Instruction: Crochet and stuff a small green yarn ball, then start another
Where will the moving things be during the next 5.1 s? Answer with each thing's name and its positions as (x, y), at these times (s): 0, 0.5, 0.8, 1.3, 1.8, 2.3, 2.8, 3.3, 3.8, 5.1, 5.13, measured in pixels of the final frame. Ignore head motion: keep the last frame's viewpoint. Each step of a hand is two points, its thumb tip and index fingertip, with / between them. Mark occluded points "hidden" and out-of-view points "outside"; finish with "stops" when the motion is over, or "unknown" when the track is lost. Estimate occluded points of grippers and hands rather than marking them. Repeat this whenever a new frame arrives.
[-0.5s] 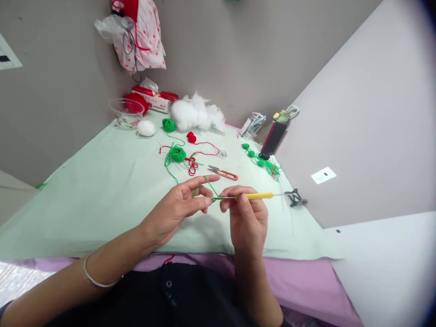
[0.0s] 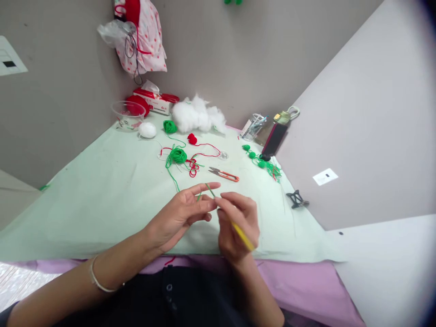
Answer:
yellow-handled crochet hook: (243, 237) (261, 208) (249, 217) (251, 206) (227, 243) (257, 212) (253, 208) (227, 240) (249, 225) (251, 225) (261, 220)
left hand: (218, 200)/(218, 181) (216, 199)/(217, 179) (217, 204)/(218, 179) (216, 201)/(221, 181) (215, 198)/(216, 179) (219, 200)/(222, 185) (218, 198)/(220, 182) (215, 198)/(217, 181) (219, 199)/(223, 188) stops
right hand: (224, 208)/(217, 201) (235, 199)/(226, 197) (221, 203)/(212, 198) (230, 199)/(221, 196) (217, 211)/(209, 204) (225, 203)/(217, 198) (233, 199)/(226, 196) (217, 209)/(209, 203) (227, 205)/(220, 199) (229, 205)/(221, 199) (234, 204)/(226, 198)

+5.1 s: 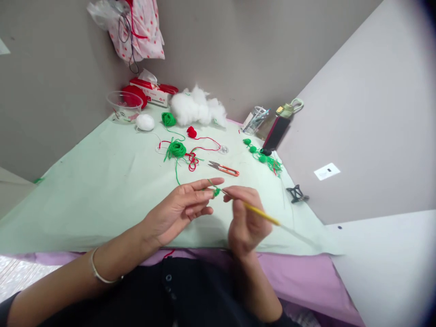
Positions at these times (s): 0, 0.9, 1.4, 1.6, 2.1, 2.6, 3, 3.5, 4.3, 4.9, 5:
yellow-handled crochet hook: (262, 214) (260, 198) (258, 201) (263, 195) (261, 201) (266, 207) (262, 196) (270, 214) (258, 204) (254, 200) (255, 201)
small green crochet piece: (217, 192) (217, 195) (217, 197) (213, 200) (216, 197) (213, 191) (217, 198) (215, 195) (217, 197) (218, 200) (219, 201)
left hand: (217, 192)/(223, 183) (220, 192)/(224, 176) (219, 199)/(224, 179) (216, 194)/(222, 181) (219, 193)/(222, 180) (217, 191)/(221, 185) (218, 195)/(223, 184) (218, 192)/(223, 182) (221, 195)/(225, 183) (223, 201)/(225, 184) (223, 201)/(225, 184)

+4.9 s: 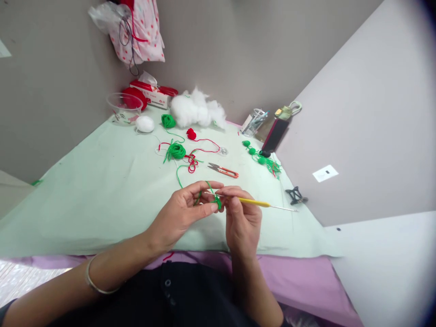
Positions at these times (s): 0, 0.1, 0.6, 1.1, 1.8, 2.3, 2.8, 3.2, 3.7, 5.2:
yellow-handled crochet hook: (253, 203) (254, 203) (252, 203) (240, 199) (241, 198) (244, 201) (239, 198) (239, 199) (240, 206) (242, 209)
small green crochet piece: (218, 203) (219, 203) (218, 201) (218, 204) (220, 199) (218, 197) (216, 198) (214, 196) (211, 204) (217, 186)
left hand: (223, 204)/(225, 186) (222, 204)/(224, 186) (217, 197)/(221, 184) (218, 201)/(224, 189) (217, 198)/(221, 188) (218, 198)/(218, 182) (218, 195)/(221, 182) (214, 194)/(212, 178) (214, 198)/(216, 181) (215, 187)/(218, 170)
right hand: (232, 196)/(224, 194) (233, 196)/(226, 193) (228, 198)/(225, 194) (218, 201)/(225, 201) (224, 197)/(228, 196) (220, 196)/(226, 193) (217, 195)/(223, 193) (215, 195)/(220, 192) (213, 201)/(218, 201) (217, 191)/(222, 190)

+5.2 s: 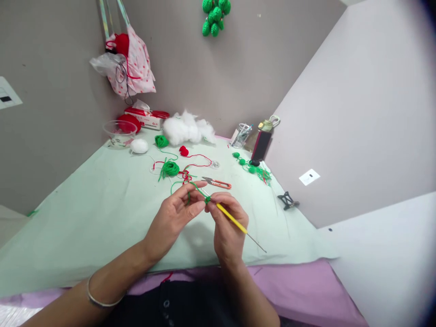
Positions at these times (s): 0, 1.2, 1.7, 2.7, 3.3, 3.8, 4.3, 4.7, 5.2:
yellow-handled crochet hook: (232, 219) (245, 214) (241, 215) (248, 206) (242, 215) (250, 214) (248, 208) (253, 217) (241, 225)
small green crochet piece: (208, 200) (202, 211) (204, 209) (205, 212) (206, 210) (202, 206) (205, 214) (205, 208) (204, 208)
left hand: (206, 201)/(207, 185) (203, 210)/(205, 187) (205, 208)/(209, 193) (206, 208)/(210, 192) (207, 209)/(210, 194) (205, 205)/(210, 197) (207, 206)/(211, 191) (207, 207)/(210, 195) (206, 204)/(210, 197)
right hand: (208, 204)/(212, 203) (220, 213)/(212, 208) (223, 209)/(215, 206) (228, 208)/(219, 207) (222, 209)/(215, 206) (222, 209)/(215, 205) (228, 209)/(219, 208) (225, 211)/(216, 208) (218, 213)/(210, 207)

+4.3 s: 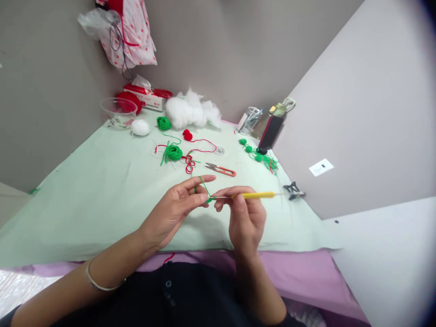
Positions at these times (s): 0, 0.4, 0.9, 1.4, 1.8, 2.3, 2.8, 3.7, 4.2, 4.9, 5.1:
yellow-handled crochet hook: (257, 195) (262, 206) (249, 213) (255, 192) (257, 213) (223, 231) (253, 204) (258, 211) (252, 220) (256, 221) (251, 223)
left hand: (212, 192)/(216, 177) (211, 193)/(215, 181) (210, 190)/(215, 183) (212, 194)/(218, 186) (212, 193)/(216, 182) (214, 192)/(217, 181) (217, 197)/(218, 182) (210, 197)/(212, 183) (209, 200)/(206, 201) (207, 200)/(209, 197) (204, 200)/(210, 201)
right hand: (234, 196)/(224, 194) (231, 198)/(222, 194) (223, 200)/(216, 193) (236, 195)/(224, 195) (226, 201)/(218, 195) (215, 203)/(210, 195) (228, 195)/(220, 191) (232, 203)/(223, 199) (224, 207)/(214, 204) (226, 208)/(216, 205) (221, 210)/(210, 207)

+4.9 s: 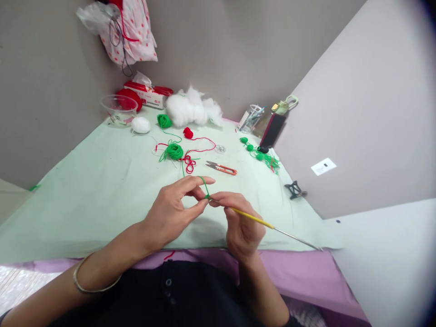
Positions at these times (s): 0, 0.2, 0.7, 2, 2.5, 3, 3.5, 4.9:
yellow-handled crochet hook: (258, 220) (252, 222) (246, 213) (258, 219) (251, 228) (255, 220) (253, 208) (237, 219)
left hand: (207, 198)/(210, 195) (204, 199)/(210, 200) (203, 198)/(210, 194) (208, 195)/(211, 177) (211, 196)/(212, 176) (213, 193)/(215, 176) (215, 199)/(219, 182) (217, 192)/(215, 173)
right hand: (226, 207)/(216, 203) (222, 209)/(211, 206) (218, 205)/(207, 204) (229, 205)/(220, 202) (223, 206)/(218, 202) (228, 206)/(221, 200) (227, 198)/(220, 197) (223, 197)/(217, 191)

